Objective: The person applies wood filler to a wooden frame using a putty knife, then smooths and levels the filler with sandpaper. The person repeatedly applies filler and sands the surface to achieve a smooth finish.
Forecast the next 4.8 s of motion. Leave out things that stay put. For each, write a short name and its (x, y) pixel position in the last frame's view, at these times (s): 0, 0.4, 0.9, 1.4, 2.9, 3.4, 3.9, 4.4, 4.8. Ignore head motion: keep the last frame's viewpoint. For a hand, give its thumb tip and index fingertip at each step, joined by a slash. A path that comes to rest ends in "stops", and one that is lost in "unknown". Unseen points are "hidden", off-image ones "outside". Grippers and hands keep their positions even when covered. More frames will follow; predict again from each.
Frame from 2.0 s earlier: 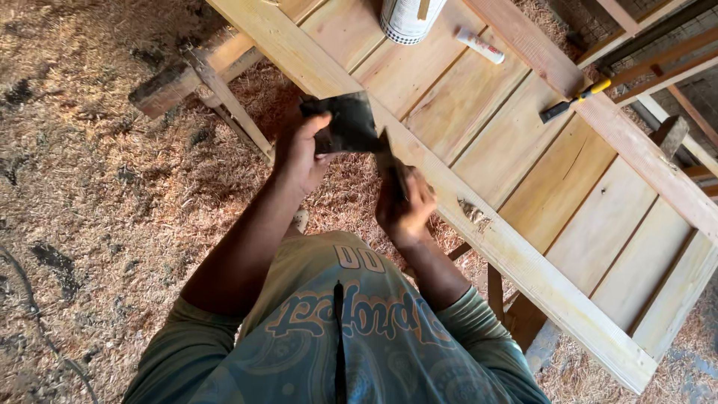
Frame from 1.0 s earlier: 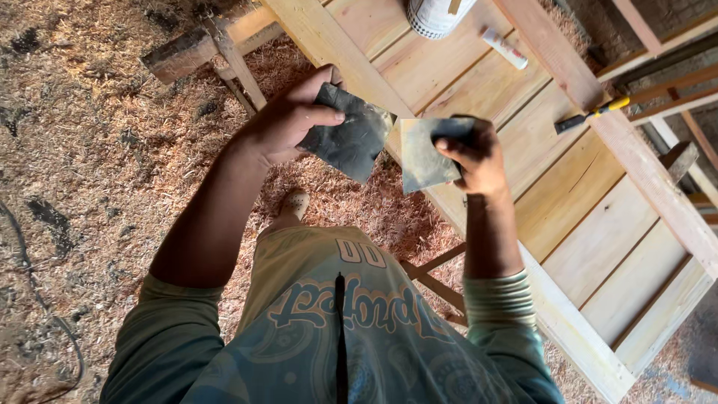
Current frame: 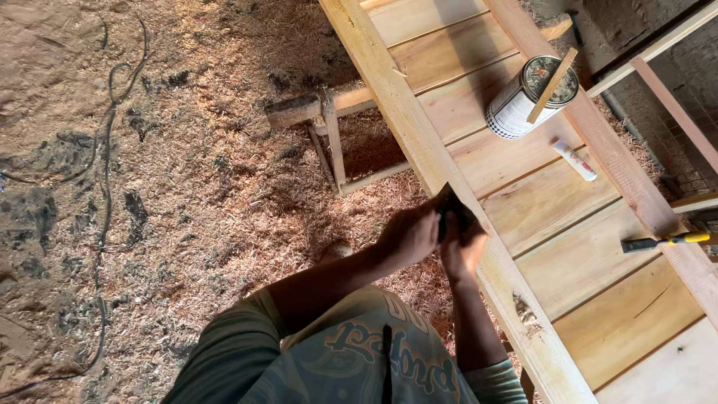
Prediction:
grey metal putty scraper: (435, 206) (459, 209) (496, 222) (516, 226) outside outside (611, 330) (529, 226) (518, 251)
dark metal putty scraper: (453, 210) (486, 206) (527, 228) (535, 247) outside outside (606, 341) (560, 307) (607, 292)
left hand: (436, 221)/(441, 188) (462, 241)/(472, 208) (474, 244)/(498, 215) (491, 252)/(516, 225) outside outside (584, 348)/(633, 337) (528, 228)/(522, 233) (535, 250)/(528, 272)
right hand: (451, 212)/(448, 204) (485, 210)/(478, 213) (531, 238)/(529, 231) (543, 263)/(542, 258) outside outside (604, 350)/(600, 335) (549, 323)/(569, 313) (583, 286)/(610, 274)

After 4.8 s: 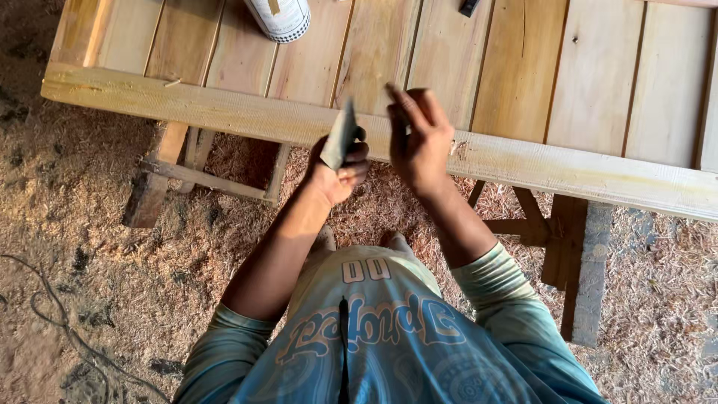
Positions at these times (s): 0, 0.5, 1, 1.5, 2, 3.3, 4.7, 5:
grey metal putty scraper: (340, 137) (336, 144) (324, 134) (322, 139) (291, 124) (346, 169) (380, 188) (316, 198)
dark metal putty scraper: (398, 104) (354, 146) (317, 170) (310, 183) (346, 156) (389, 137) (403, 209) (384, 166)
left hand: (350, 121)/(364, 143) (340, 138)/(354, 145) (325, 142)/(333, 140) (329, 159)/(335, 166) (260, 117)/(248, 116) (323, 151)/(322, 149) (364, 178)/(359, 162) (310, 186)/(298, 177)
right hand: (385, 117)/(380, 92) (344, 163)/(344, 127) (337, 185)/(320, 157) (336, 221)/(316, 185) (366, 171)/(340, 147) (392, 119)/(391, 115) (398, 193)/(399, 189) (390, 158)/(391, 156)

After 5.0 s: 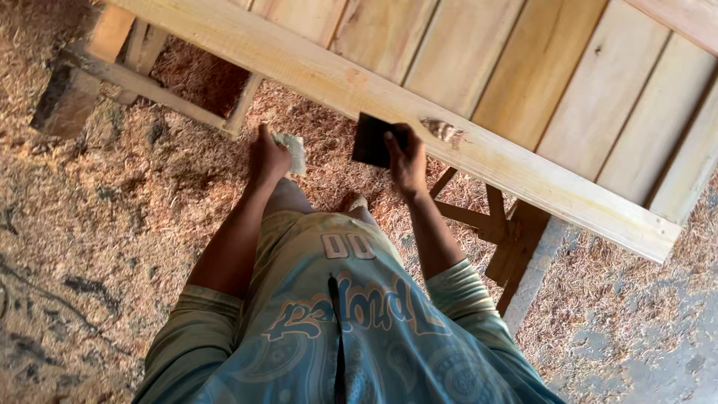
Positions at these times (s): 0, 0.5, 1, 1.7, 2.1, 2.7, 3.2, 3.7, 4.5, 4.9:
grey metal putty scraper: (289, 153) (244, 94) (203, 34) outside (205, 21) (223, 33) (230, 48) stops
dark metal putty scraper: (377, 141) (323, 89) (315, 75) (318, 79) (322, 79) (311, 79) (360, 98) (398, 141) (366, 170) (362, 161)
small white and red tube: hidden outside outside outside outside outside outside outside (386, 109) (392, 95)
left hand: (285, 140)/(273, 125) (229, 81)/(215, 65) (178, 14)/(176, 15) outside outside (206, 16)/(211, 18) outside outside (380, 91)/(396, 101) (417, 115)/(433, 105)
right hand: (386, 135)/(386, 132) (322, 84)/(326, 81) (316, 65)/(321, 66) (325, 72)/(330, 75) (327, 74)/(327, 77) (317, 74)/(320, 75) (370, 95)/(368, 92) (410, 139)/(409, 137) (374, 172)/(377, 174) (370, 163)/(370, 162)

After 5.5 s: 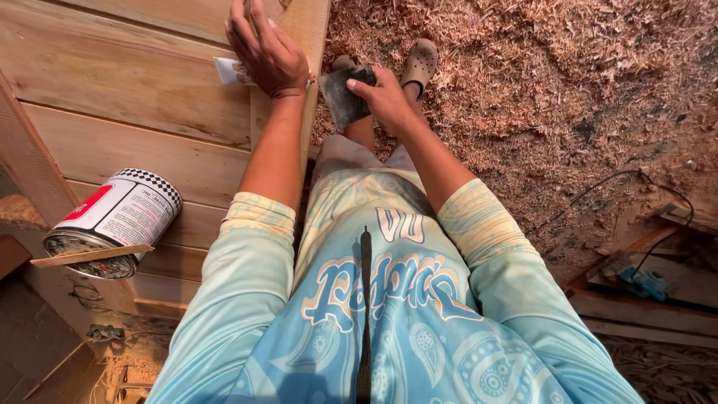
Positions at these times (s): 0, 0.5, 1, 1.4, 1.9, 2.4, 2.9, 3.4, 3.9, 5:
dark metal putty scraper: (347, 97) (346, 96) (345, 95) (345, 96) (346, 97) (405, 103) (408, 69) (353, 4) outside outside
small white and red tube: (260, 74) (259, 77) (257, 73) (256, 75) (257, 74) (259, 87) (261, 88) (157, 107) hidden hidden
left hand: (273, 26)/outside (271, 33)/outside (267, 31)/outside (269, 34)/outside (269, 35)/outside (262, 32)/(244, 5) (256, 100)/(252, 82) (186, 121)/(143, 116) (287, 203)/(260, 216) (195, 89)/(189, 89)
right hand: (349, 85)/(351, 89) (348, 85)/(350, 88) (346, 83)/(349, 85) (344, 84)/(345, 87) (348, 83)/(346, 84) (410, 88)/(410, 84) (413, 56)/(417, 49) (353, 1)/outside outside outside

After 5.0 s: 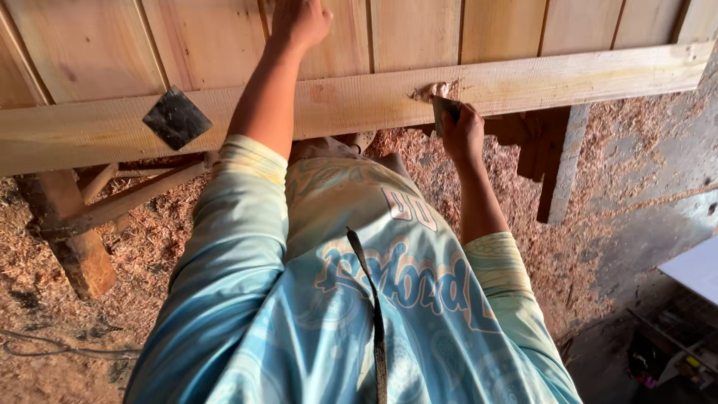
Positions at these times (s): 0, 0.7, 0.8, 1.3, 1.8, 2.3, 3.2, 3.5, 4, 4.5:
grey metal putty scraper: (177, 119) (178, 109) (180, 112) (176, 113) (283, 102) (314, 106) (309, 116) (323, 108) (311, 110) (319, 109)
dark metal putty scraper: (445, 114) (434, 86) (434, 91) (454, 89) (433, 85) (451, 89) (429, 95) (425, 92) (452, 93) (450, 88)
left hand: (327, 8)/outside (187, 139)/(136, 104) (193, 135)/(138, 95) (193, 133)/(129, 108) (265, 104)/(257, 98) (299, 101)/(298, 94) (297, 126)/(287, 126) (312, 116)/(301, 117) (301, 112)/(291, 108) (309, 112)/(301, 107)
right hand: (448, 109)/(451, 106) (437, 96)/(435, 95) (437, 100)/(431, 97) (442, 96)/(435, 96) (441, 94)/(430, 92) (437, 99)/(428, 100) (439, 98)/(425, 97) (435, 98)/(427, 95) (445, 101)/(435, 95) (449, 102)/(442, 99)

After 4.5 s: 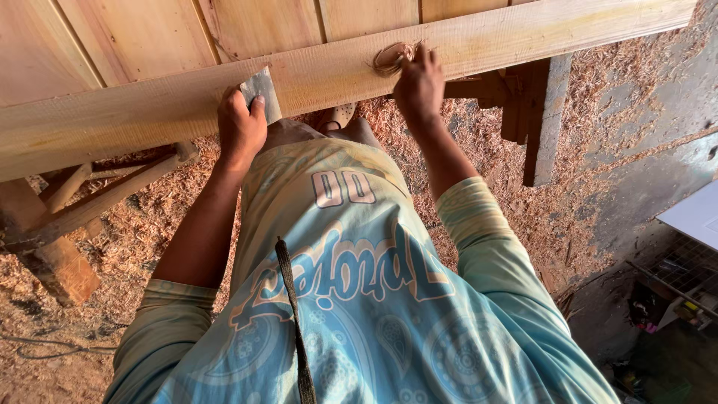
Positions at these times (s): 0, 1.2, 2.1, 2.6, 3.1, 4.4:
grey metal putty scraper: (261, 97) (273, 92) (274, 59) (285, 92) (284, 88) (297, 97)
dark metal putty scraper: (412, 57) (404, 61) (408, 38) (407, 53) (394, 61) (394, 63)
left hand: (260, 99)/(251, 94) (274, 93)/(262, 94) (276, 72)/(262, 64) (287, 91)/(275, 89) (283, 88)/(272, 86) (289, 86)/(281, 85)
right hand: (412, 73)/(405, 70) (408, 63)/(405, 67) (415, 51)/(415, 48) (408, 53)/(402, 51) (405, 60)/(391, 62) (405, 63)/(397, 63)

